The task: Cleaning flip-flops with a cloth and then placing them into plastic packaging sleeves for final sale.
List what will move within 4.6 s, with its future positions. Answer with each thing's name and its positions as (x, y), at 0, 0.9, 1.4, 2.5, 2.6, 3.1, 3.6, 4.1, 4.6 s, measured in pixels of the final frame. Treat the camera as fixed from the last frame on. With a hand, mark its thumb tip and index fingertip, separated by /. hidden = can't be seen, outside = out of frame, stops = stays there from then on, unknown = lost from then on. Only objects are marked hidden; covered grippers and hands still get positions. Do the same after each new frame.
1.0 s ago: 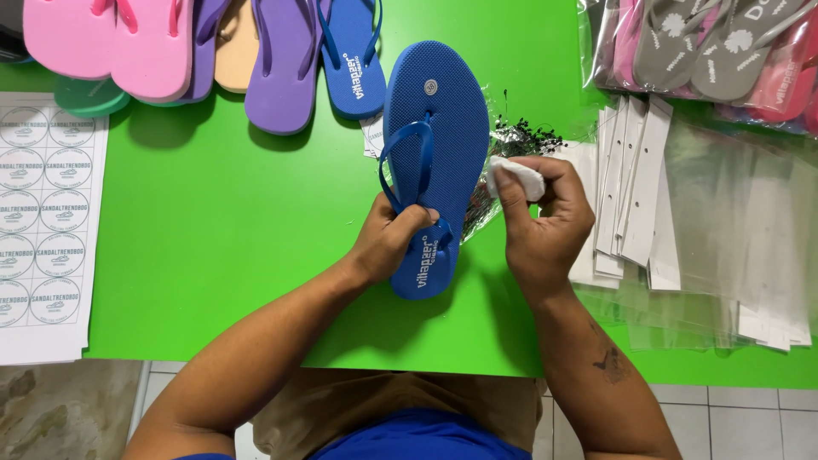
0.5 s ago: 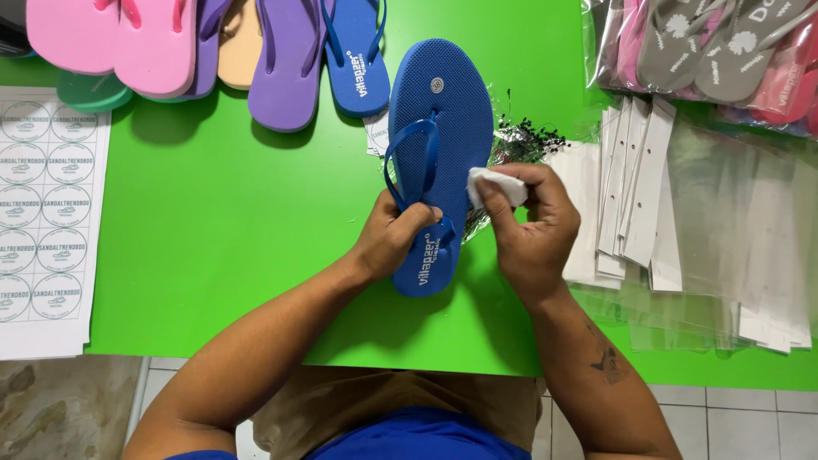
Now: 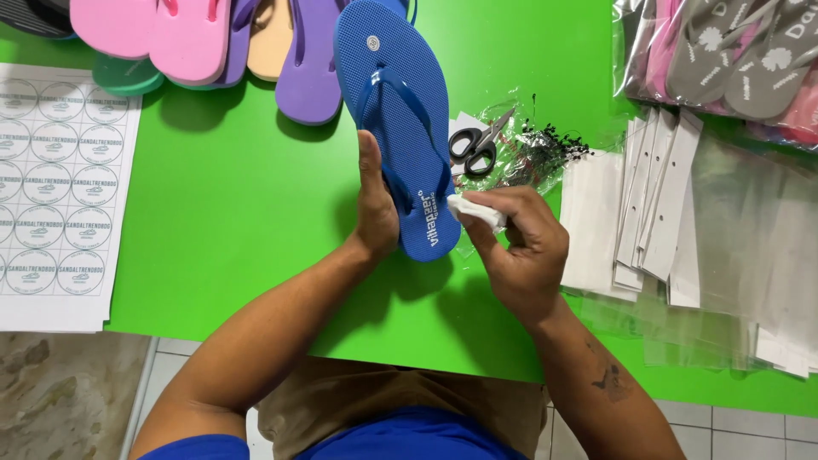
blue flip-flop: (403, 128) (377, 122) (372, 119) (405, 125) (400, 122) (395, 124) (393, 120) (465, 225) (452, 251)
small white cloth: (477, 211) (453, 231) (427, 257) (443, 233) (449, 230) (427, 244) (475, 219) (578, 159) (566, 174)
left hand: (403, 143)/(425, 153) (344, 143)/(377, 96) (349, 133)/(374, 90) (367, 113)/(423, 99) (365, 111)/(418, 91) (375, 127)/(420, 102) (379, 106)/(425, 114) (486, 219)/(463, 208) (474, 240)/(488, 210)
right hand: (463, 210)/(471, 196) (448, 229)/(443, 211) (423, 258)/(412, 245) (443, 230)/(431, 232) (448, 226)/(438, 230) (425, 244)/(414, 242) (481, 212)/(470, 210) (567, 166)/(573, 157) (557, 172)/(547, 162)

